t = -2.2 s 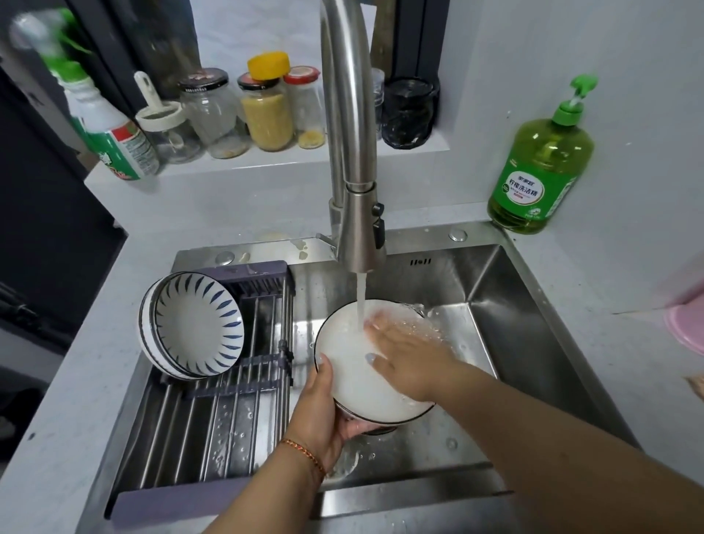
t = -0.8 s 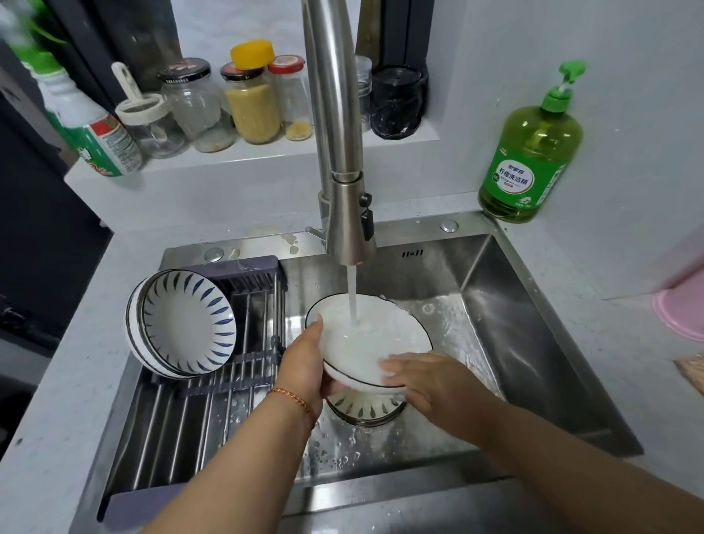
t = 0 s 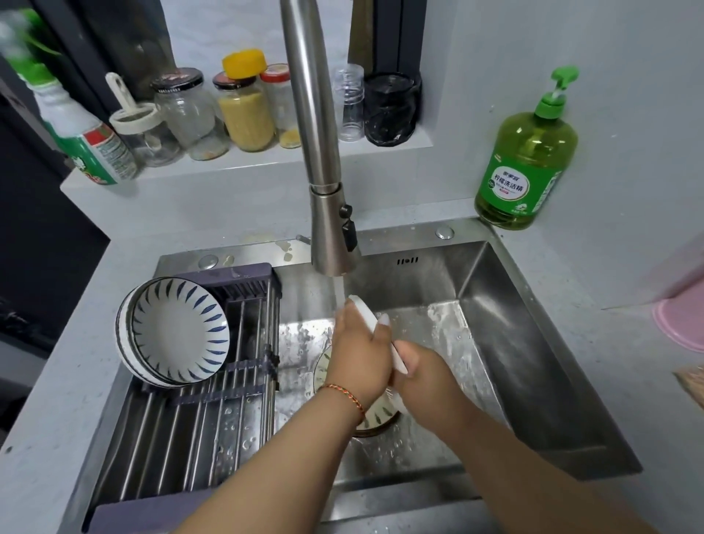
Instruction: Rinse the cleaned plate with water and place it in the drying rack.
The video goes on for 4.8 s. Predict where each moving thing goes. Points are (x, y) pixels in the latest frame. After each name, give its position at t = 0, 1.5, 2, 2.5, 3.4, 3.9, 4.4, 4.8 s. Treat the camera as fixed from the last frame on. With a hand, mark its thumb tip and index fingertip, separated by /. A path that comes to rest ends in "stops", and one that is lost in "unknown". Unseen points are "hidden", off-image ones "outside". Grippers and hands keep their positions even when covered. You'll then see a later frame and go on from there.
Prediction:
white plate with dark rim: (377, 334) (334, 332) (324, 329) (337, 338) (371, 343) (403, 324) (364, 332) (347, 337)
left hand: (380, 314)/(362, 302) (315, 320)/(324, 313) (316, 317)/(321, 318) (330, 341)/(330, 333) (337, 316)/(345, 293) (392, 318)/(369, 290) (313, 308)/(330, 311) (297, 311)/(304, 297)
right hand: (378, 365)/(375, 369) (387, 323)/(366, 318) (316, 372)/(335, 318) (358, 301)/(357, 276) (419, 299)/(382, 302) (452, 311)/(416, 301) (364, 324)/(368, 325) (301, 391)/(294, 355)

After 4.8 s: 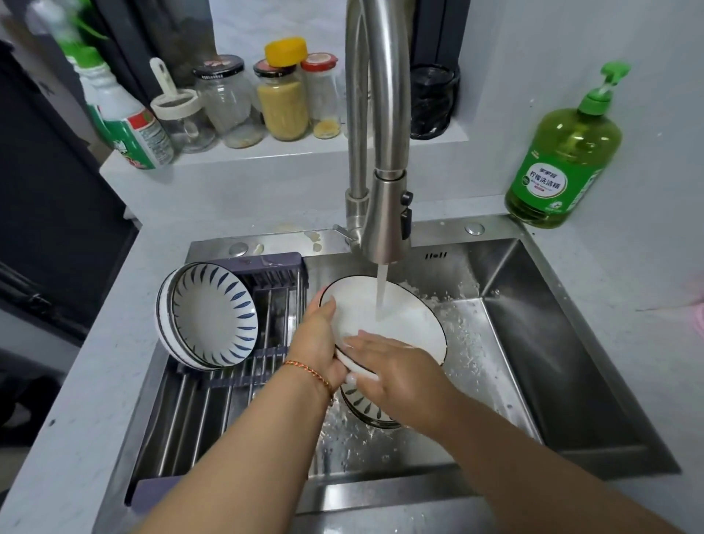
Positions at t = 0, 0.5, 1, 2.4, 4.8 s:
white plate with dark rim: (383, 327) (369, 334) (363, 324) (374, 311) (222, 312)
white plate with blue petal pattern: (371, 402) (371, 402) (371, 402) (371, 402) (377, 375)
left hand: (334, 300)/(340, 286) (327, 309)/(331, 286) (319, 298)/(314, 278) (351, 294)/(358, 294) (331, 422)/(317, 378)
right hand: (342, 377)/(333, 343) (363, 332)/(367, 290) (369, 386)/(356, 355) (383, 330)/(382, 329) (407, 390)/(414, 390)

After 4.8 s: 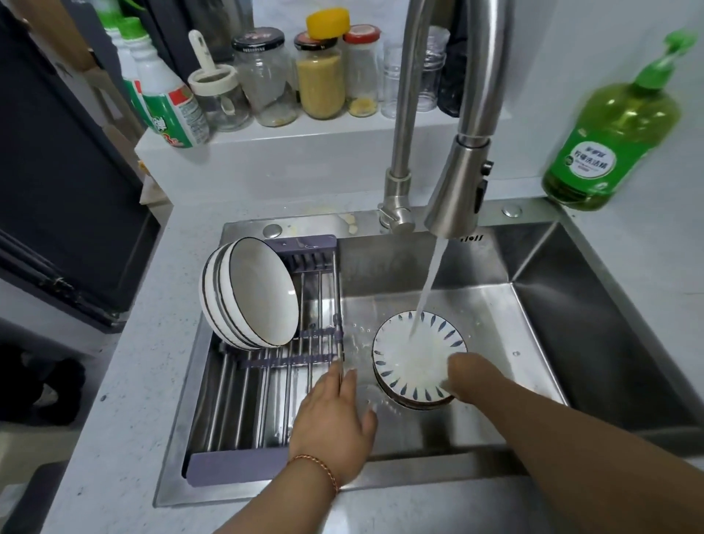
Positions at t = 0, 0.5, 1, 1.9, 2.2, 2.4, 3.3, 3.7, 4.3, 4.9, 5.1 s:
white plate with blue petal pattern: (419, 356) (423, 355) (423, 355) (444, 321) (432, 310) (429, 305) (449, 299) (465, 309) (457, 288) (434, 292) (441, 293)
left hand: (381, 400)/(362, 358) (374, 396)/(355, 356) (374, 397)/(355, 359) (382, 321)/(403, 324) (373, 301)/(391, 298) (364, 290)/(384, 290) (402, 285)/(419, 290) (443, 264)/(429, 274) (392, 270)/(409, 280) (376, 299)/(366, 304) (383, 270)/(382, 279)
right hand: (447, 372)/(452, 372) (455, 372)/(454, 377) (460, 374)/(460, 383) (488, 343)/(476, 340) (477, 328)/(472, 312) (438, 360)/(412, 337) (465, 344)/(443, 328) (457, 335)/(457, 337) (490, 294)/(462, 283) (463, 275)/(438, 268) (441, 312)/(434, 299)

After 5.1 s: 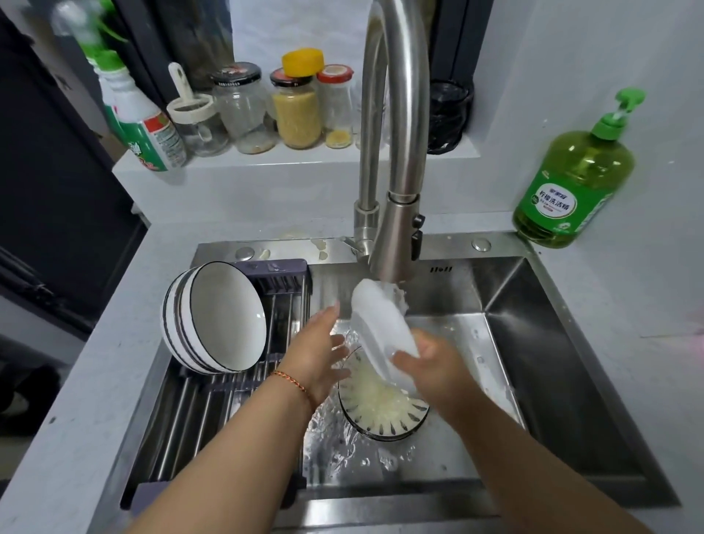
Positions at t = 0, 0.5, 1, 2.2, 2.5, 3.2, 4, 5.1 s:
white plate with blue petal pattern: (385, 334) (380, 355) (356, 344) (388, 343) (369, 340) (286, 303) (218, 305) (231, 316)
left hand: (339, 303)/(342, 310) (335, 308)/(345, 294) (317, 305)/(319, 287) (346, 304)/(352, 283) (337, 295)/(338, 279) (242, 300)/(245, 280) (169, 288)/(194, 275) (309, 376)/(322, 374)
right hand: (391, 349)/(385, 336) (336, 356)/(324, 326) (350, 395)/(344, 360) (367, 326)/(368, 297) (379, 409)/(360, 368) (287, 331)/(277, 326) (184, 333)/(179, 351) (419, 411)/(422, 417)

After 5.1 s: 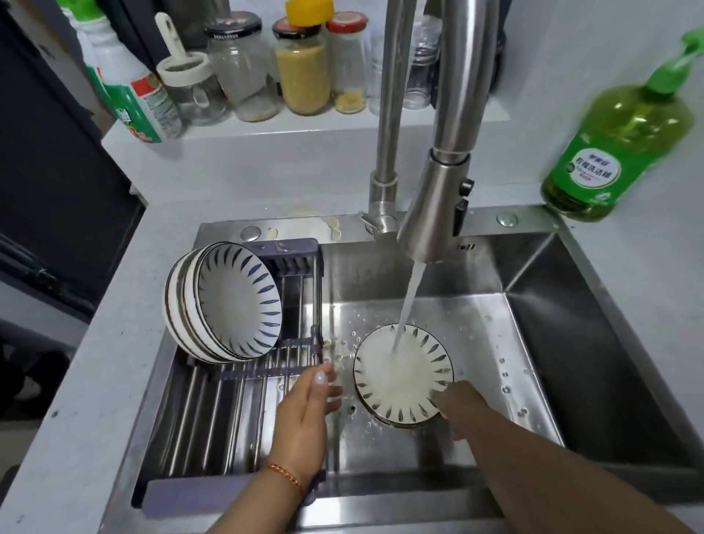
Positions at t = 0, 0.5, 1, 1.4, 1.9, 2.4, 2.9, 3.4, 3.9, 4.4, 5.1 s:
white plate with blue petal pattern: (403, 373) (402, 373) (402, 373) (410, 355) (411, 349) (423, 358) (427, 345) (428, 361) (418, 339) (439, 334) (435, 335)
left hand: (329, 366)/(341, 363) (334, 380)/(342, 388) (334, 378)/(338, 395) (342, 341)/(372, 334) (344, 331)/(359, 320) (364, 334)/(379, 321) (357, 324)/(369, 324) (362, 335)/(381, 326) (362, 310)/(379, 308) (429, 327)/(420, 301) (390, 305)/(384, 282)
right hand: (440, 397)/(444, 403) (443, 392)/(442, 397) (444, 397)/(436, 393) (456, 367)/(444, 365) (429, 416)/(412, 389) (424, 349)/(411, 316) (385, 381)/(366, 358) (435, 365)/(418, 311) (447, 389)/(423, 369) (441, 355)/(436, 356) (458, 341)/(437, 328)

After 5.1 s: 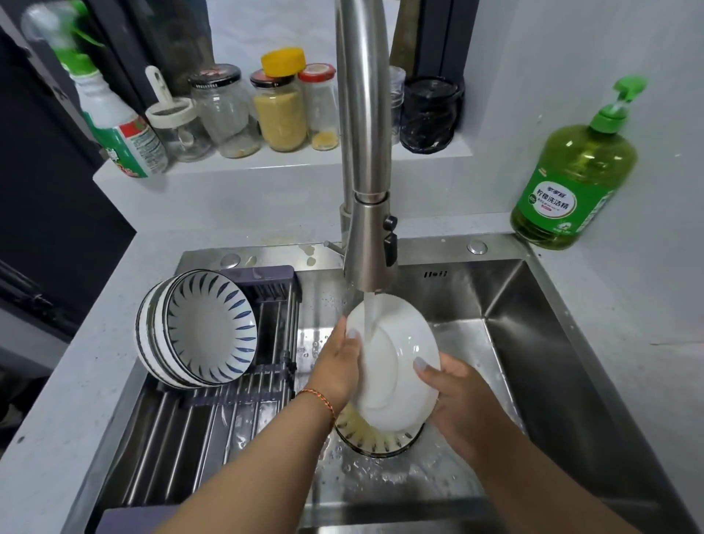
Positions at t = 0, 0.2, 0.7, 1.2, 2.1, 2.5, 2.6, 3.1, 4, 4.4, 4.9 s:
white plate with blue petal pattern: (391, 361) (390, 347) (364, 347) (351, 358) (380, 345) (366, 371) (366, 369) (351, 350) (357, 359) (341, 380) (287, 342)
left hand: (354, 331)/(352, 309) (341, 342)/(349, 336) (331, 326)/(349, 324) (342, 357)/(336, 343) (300, 350)/(298, 339) (311, 328)/(354, 342) (314, 328)/(349, 341) (303, 334)/(330, 332) (322, 337)/(327, 343) (307, 349)/(310, 361) (200, 320)/(235, 323)
right hand: (411, 366)/(396, 354) (426, 344)/(407, 333) (420, 348)/(386, 331) (382, 355)/(377, 343) (385, 344)/(383, 327) (362, 422)/(339, 388) (359, 417)/(337, 387) (357, 416)/(326, 384) (364, 407)/(351, 372) (346, 416)/(337, 409) (296, 350)/(286, 354)

